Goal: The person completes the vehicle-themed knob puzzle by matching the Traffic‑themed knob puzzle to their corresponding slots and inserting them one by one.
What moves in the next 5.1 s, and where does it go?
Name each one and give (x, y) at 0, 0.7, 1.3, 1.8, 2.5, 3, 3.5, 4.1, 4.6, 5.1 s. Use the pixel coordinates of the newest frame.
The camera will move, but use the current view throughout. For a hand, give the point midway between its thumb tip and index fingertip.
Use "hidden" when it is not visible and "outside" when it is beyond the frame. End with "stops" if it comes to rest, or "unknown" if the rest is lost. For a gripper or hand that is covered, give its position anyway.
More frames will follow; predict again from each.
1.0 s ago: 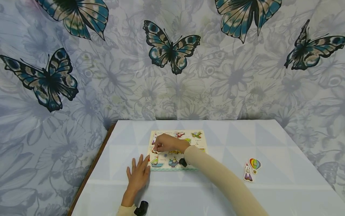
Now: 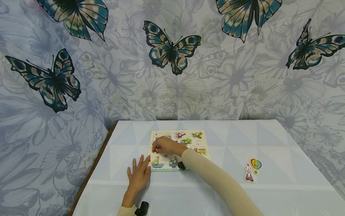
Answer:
hot-air balloon puzzle piece: (256, 165) (256, 165) (256, 165) (256, 165) (256, 165) (256, 165) (257, 164) (257, 164) (249, 159) (233, 155)
right hand: (153, 151) (169, 143) (190, 138) (215, 138) (239, 147) (255, 162) (256, 166) (257, 167) (251, 161) (234, 157)

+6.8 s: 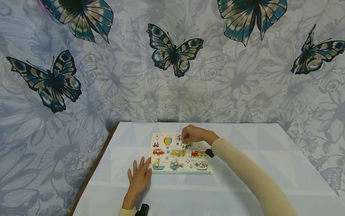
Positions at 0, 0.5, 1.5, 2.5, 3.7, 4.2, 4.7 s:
hot-air balloon puzzle piece: (184, 142) (174, 140) (168, 142) stops
right hand: (183, 143) (172, 142) (165, 143) (176, 138) (238, 157) (251, 174) (252, 179)

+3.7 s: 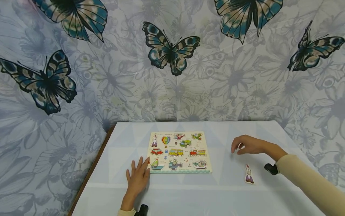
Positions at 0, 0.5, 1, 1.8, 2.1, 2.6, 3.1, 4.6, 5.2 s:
rocket puzzle piece: (249, 175) (249, 175) (249, 176) (245, 171) (238, 164) (220, 153) (200, 145) (156, 139) (154, 141)
right hand: (236, 155) (250, 171) (250, 176) (245, 172) (238, 165) (220, 153) (201, 145) (155, 139) (152, 141)

